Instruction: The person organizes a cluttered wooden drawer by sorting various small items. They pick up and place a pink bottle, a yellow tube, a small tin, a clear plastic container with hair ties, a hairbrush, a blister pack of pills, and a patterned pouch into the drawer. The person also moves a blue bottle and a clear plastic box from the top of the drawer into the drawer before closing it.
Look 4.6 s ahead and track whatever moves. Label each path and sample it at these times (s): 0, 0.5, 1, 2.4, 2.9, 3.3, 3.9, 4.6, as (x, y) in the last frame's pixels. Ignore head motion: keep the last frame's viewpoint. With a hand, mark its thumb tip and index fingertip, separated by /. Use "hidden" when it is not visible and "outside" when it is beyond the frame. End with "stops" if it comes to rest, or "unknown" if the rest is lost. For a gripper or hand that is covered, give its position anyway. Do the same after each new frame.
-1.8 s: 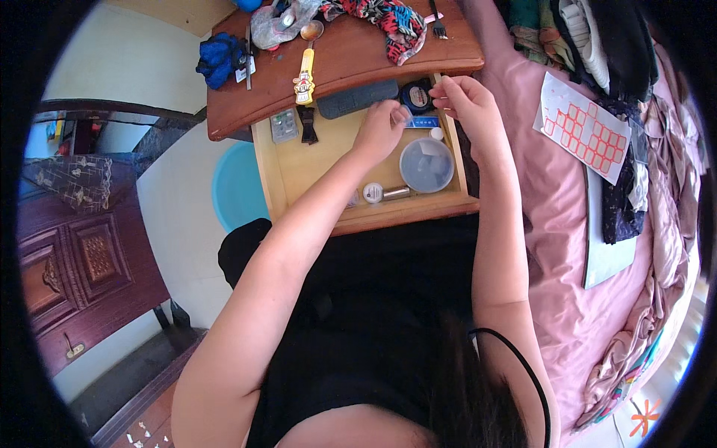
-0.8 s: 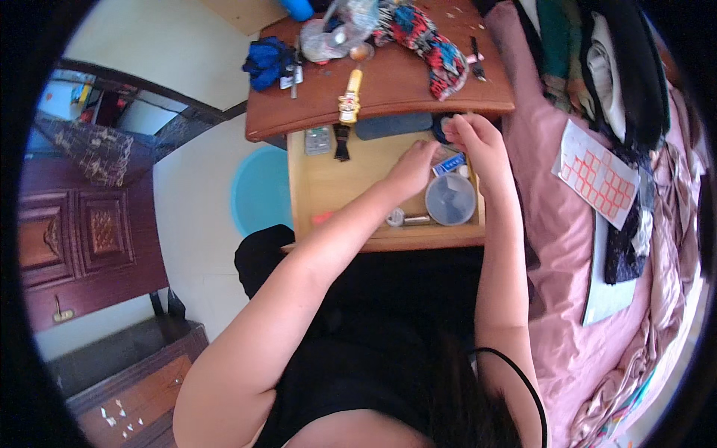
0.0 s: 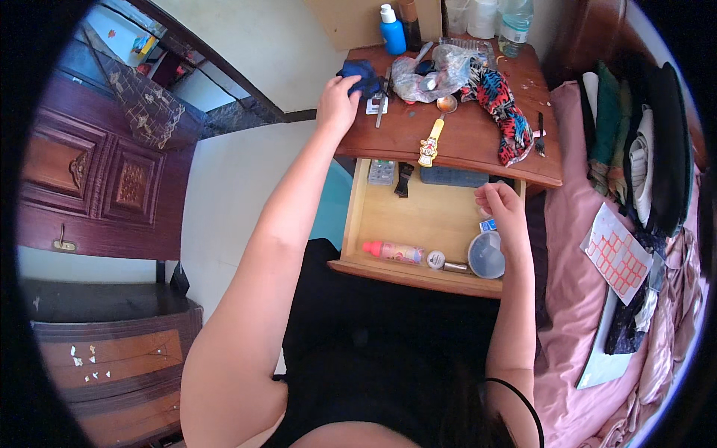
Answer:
small flat white packet: (375, 105) (377, 103) (356, 139) (378, 193) stops
long metal nail file: (382, 103) (382, 103) (382, 103) (384, 92) (378, 133) (406, 184) (427, 223) (462, 219)
left hand: (358, 93)/(357, 76) (366, 113)/(373, 108) (346, 157)/(349, 150) (385, 110)/(372, 107) (374, 140)/(370, 148) (401, 204)/(401, 206) (415, 244)/(415, 246) (434, 224)/(433, 222)
right hand: (487, 185)/(480, 192) (482, 186)/(475, 191) (492, 181)/(484, 185) (487, 185)/(480, 192) (485, 185)/(478, 192) (453, 197)/(445, 198) (427, 230)/(429, 230) (521, 191)/(516, 191)

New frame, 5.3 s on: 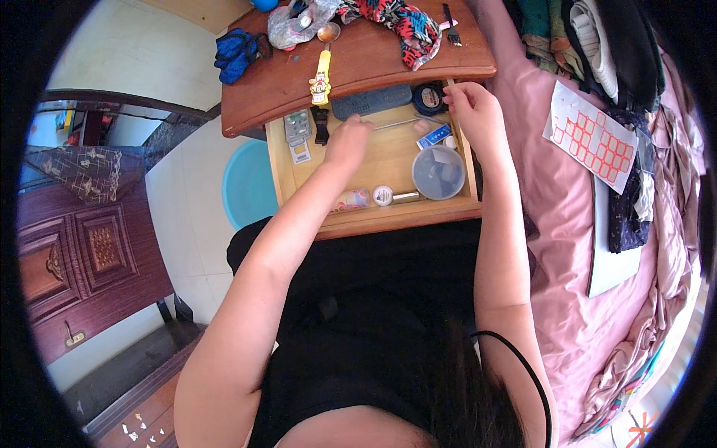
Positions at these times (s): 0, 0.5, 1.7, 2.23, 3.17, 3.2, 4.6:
long metal nail file: (392, 124) (393, 130) (370, 187) stops
small white and pale blue case: (305, 19) (305, 19) (305, 19) (319, 38) (358, 94) (359, 94) (313, 195)
silvery blue and pink cloth: (298, 22) (298, 22) (298, 22) outside (291, 11) stops
small pink case: (422, 128) (408, 137) (402, 141) stops
left hand: (364, 133)/(366, 133) (366, 136)/(367, 136) (345, 165)/(350, 161) (316, 20)/(306, 13) (349, 111)/(345, 77) (349, 113)/(343, 77) (306, 195)/(308, 196)
right hand: (452, 90)/(446, 93) (452, 89)/(446, 89) (433, 95)/(430, 96) (426, 99)/(425, 99) (376, 111)/(372, 81) (377, 111)/(372, 81) (379, 121)/(379, 114)

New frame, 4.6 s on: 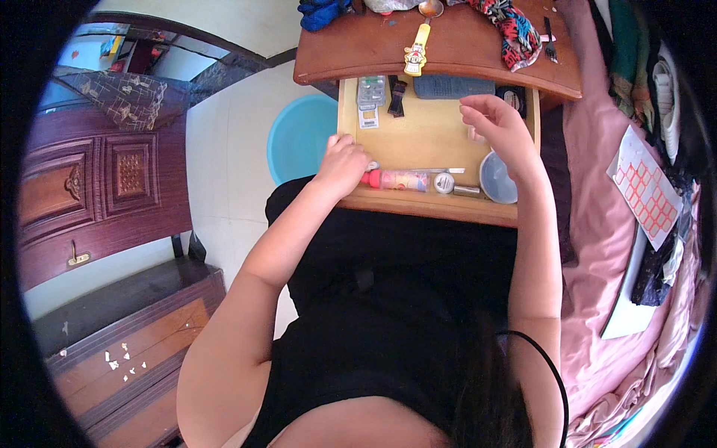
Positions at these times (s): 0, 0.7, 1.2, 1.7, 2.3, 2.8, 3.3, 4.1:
round black compact: hidden hidden hidden (387, 15) (396, 31) (445, 122) (440, 142) (442, 183)
silvery blue and pink cloth: (392, 4) outside outside (384, 39) stops
left hand: (364, 164)/(365, 166) outside outside (369, 18)/(371, 13) (373, 37)/(381, 30) (434, 126)/(435, 103) (435, 141)/(434, 131) (441, 177)/(440, 171)
right hand: (464, 110)/(462, 103) (474, 113)/(471, 107) (467, 113)/(465, 108) (464, 102)/(459, 101) (473, 76)/(461, 76) (457, 117)/(451, 104) (532, 87)/(521, 82) (524, 87)/(513, 85)

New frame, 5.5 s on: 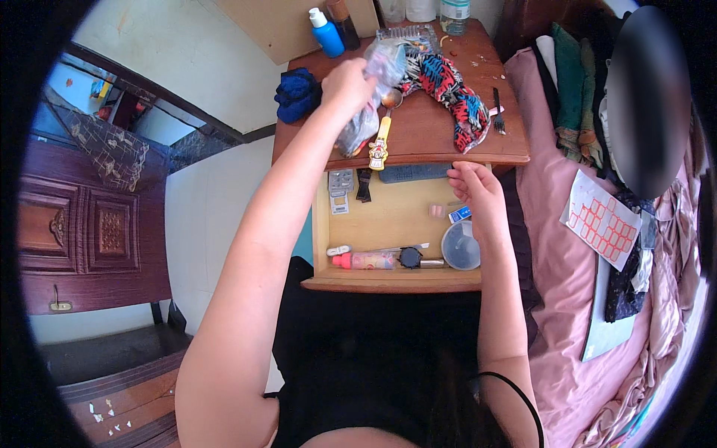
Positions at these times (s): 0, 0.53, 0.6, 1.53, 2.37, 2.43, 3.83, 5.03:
silvery blue and pink cloth: (373, 90) (308, 67) (310, 109) (340, 252) (335, 304) (348, 300) (331, 329) (323, 357)
left hand: (378, 76)/(367, 65) (237, 22)/(276, 7) (236, 58)/(288, 38) (274, 217)/(289, 212) (260, 277)/(271, 235) (276, 279)/(290, 241) (227, 275)/(242, 266) (245, 333)/(263, 307)
right hand: (465, 165)/(454, 165) (451, 166)/(437, 165) (446, 170)/(426, 167) (383, 257)/(407, 218) (469, 299)/(419, 276) (460, 296)/(398, 285) (494, 335)/(482, 317) (424, 326)/(407, 295)

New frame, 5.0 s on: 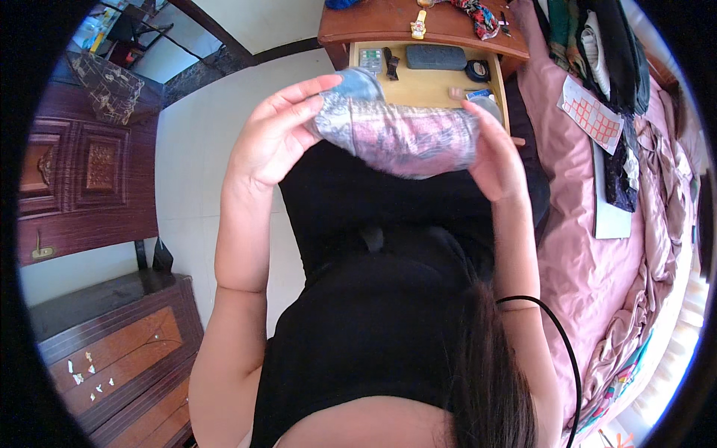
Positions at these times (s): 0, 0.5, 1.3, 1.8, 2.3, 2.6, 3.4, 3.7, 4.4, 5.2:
silvery blue and pink cloth: (398, 134) (408, 144) (413, 181) (411, 178) (411, 161) (409, 164) (446, 168) (448, 179) (419, 117) (382, 75)
left hand: (318, 102)/(341, 83) (333, 89)/(349, 80) (360, 225)/(364, 213) (357, 206)/(363, 199) (363, 147)/(354, 136) (364, 172)/(348, 165) (424, 166)/(420, 170) (437, 175)/(435, 166) (397, 127)/(398, 98) (388, 104)/(385, 89)
right hand: (480, 123)/(459, 105) (505, 138)/(497, 129) (462, 227)/(464, 215) (459, 203)/(465, 199) (460, 148)/(468, 140) (416, 195)/(415, 185) (468, 178)/(470, 175) (469, 184)/(465, 190) (431, 119)/(423, 113) (494, 64)/(483, 63)

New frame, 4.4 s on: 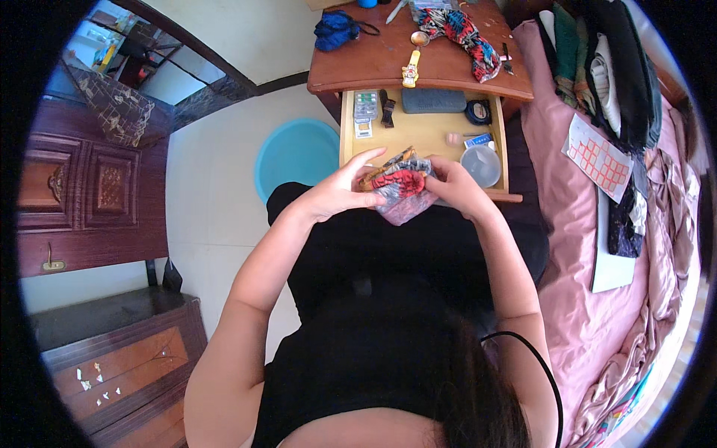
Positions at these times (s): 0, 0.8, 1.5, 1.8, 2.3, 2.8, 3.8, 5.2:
silvery blue and pink cloth: (401, 188) (373, 126) (377, 143) (377, 143) (377, 143) (377, 143) hidden hidden
red, blue and black patterned cloth: (467, 38) (467, 38) (467, 38) (467, 38) (490, 7) (437, 169) (415, 197) (387, 181)
left hand: (382, 193)/(386, 157) (382, 152)/(380, 136) (412, 138)/(408, 137) (463, 64)/(468, 62) (458, 4)/outside (427, 195)/(398, 130) (330, 144)/(342, 132) (271, 119)/(278, 122)
right hand: (421, 179)/(413, 171) (491, 115)/(480, 111) (540, 120)/(531, 115) (528, 119)/(518, 114) (514, 113)/(497, 109) (477, 130)/(447, 123) (513, 125)/(452, 128) (526, 133)/(513, 142)

